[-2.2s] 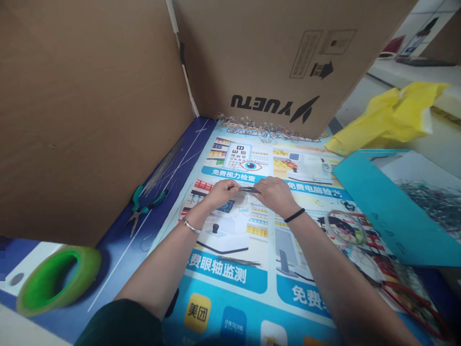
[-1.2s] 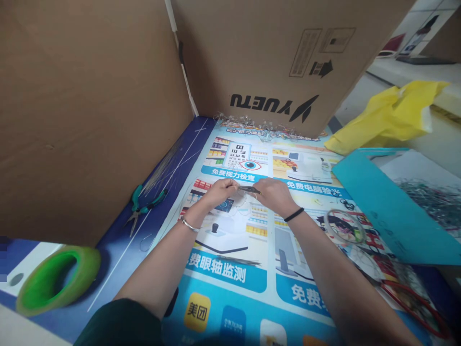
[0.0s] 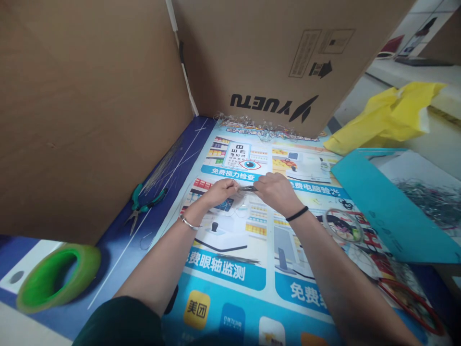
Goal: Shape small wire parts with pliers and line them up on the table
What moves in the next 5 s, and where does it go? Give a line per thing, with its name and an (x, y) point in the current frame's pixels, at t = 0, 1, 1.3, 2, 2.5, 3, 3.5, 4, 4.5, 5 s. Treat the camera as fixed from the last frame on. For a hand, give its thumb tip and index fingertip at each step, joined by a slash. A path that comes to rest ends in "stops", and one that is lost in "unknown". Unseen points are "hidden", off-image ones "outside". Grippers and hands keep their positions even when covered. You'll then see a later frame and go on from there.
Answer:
small dark pliers: (250, 188) (251, 189) (251, 189) (251, 189) (251, 189) (250, 189) (250, 189) (251, 188) (260, 184) (260, 186)

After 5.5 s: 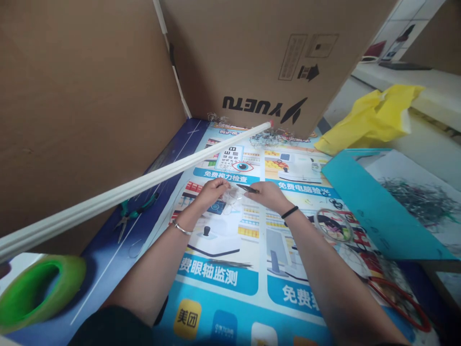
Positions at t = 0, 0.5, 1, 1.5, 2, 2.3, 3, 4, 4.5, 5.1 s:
right hand: (246, 193)/(255, 198) (245, 193)/(255, 198) (250, 190)/(256, 193) (249, 191)/(254, 193) (251, 190)/(256, 191) (251, 190)/(257, 191) (256, 188)/(260, 190) (257, 191)/(259, 194) stops

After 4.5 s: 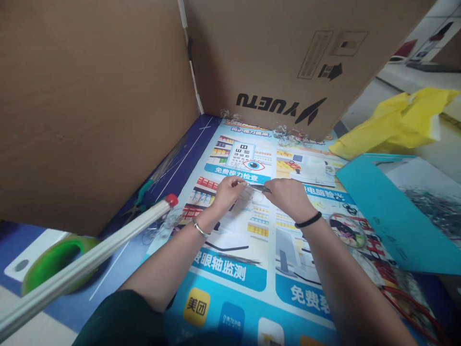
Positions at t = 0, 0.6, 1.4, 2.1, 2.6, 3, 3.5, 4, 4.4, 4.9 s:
small dark pliers: (264, 189) (265, 191) (263, 190) (264, 188) (265, 189) (264, 189) (262, 190) (260, 182) (259, 180) (265, 176)
bunch of thin silver wire parts: (245, 194) (245, 193) (247, 194) (247, 193) (246, 194) (246, 194) (246, 195) (237, 189) stops
left hand: (245, 184)/(245, 185) (243, 182)/(243, 186) (246, 185)/(247, 188) (246, 185)/(246, 188) (244, 185)/(246, 187) (245, 187)/(245, 181) (246, 182)/(248, 185) (235, 174)/(237, 176) (235, 175)/(236, 177) (231, 172)/(232, 173)
right hand: (267, 191)/(271, 194) (269, 193)/(272, 195) (268, 193)/(271, 195) (268, 191)/(272, 193) (267, 192)/(272, 194) (266, 193)/(270, 194) (264, 194)/(267, 195) (254, 184)/(258, 185) (253, 183)/(252, 181) (260, 179)/(257, 172)

